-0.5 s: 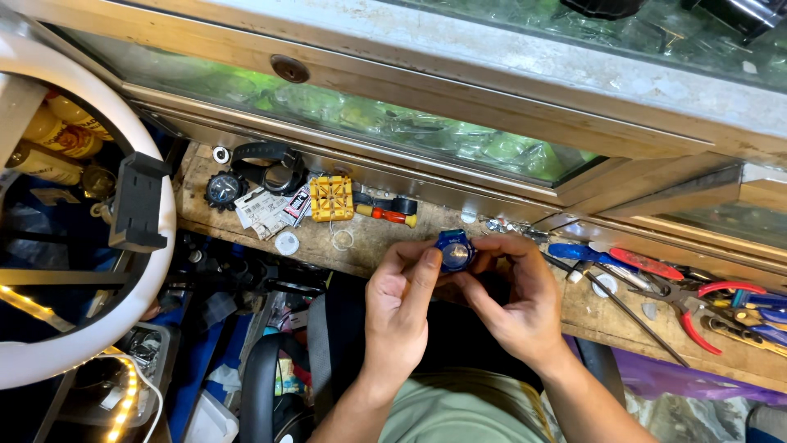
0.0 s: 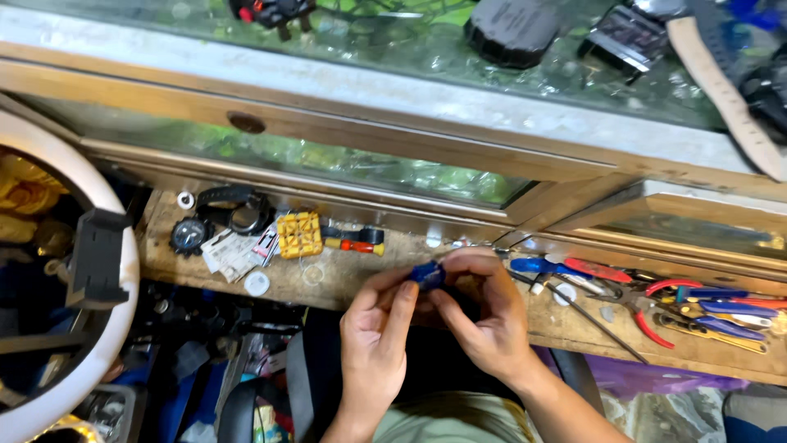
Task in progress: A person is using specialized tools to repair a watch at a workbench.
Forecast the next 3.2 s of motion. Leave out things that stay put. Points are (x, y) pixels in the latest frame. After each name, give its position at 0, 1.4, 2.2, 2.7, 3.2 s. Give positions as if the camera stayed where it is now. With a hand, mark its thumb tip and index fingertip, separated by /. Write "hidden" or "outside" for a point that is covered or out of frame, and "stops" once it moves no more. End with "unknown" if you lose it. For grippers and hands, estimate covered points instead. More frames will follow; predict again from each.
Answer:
blue watch case: (427, 276) (407, 41) stops
black round plastic case: (512, 30) (512, 30) (515, 7) (421, 302) (412, 291)
left hand: (410, 289)/(417, 273) (412, 278)/(398, 248) (413, 279)/(398, 249) (369, 314)/(369, 288) (414, 313)/(392, 274)
right hand: (440, 292)/(450, 269) outside (515, 68)/outside (436, 327)/(407, 288) (426, 310)/(395, 268)

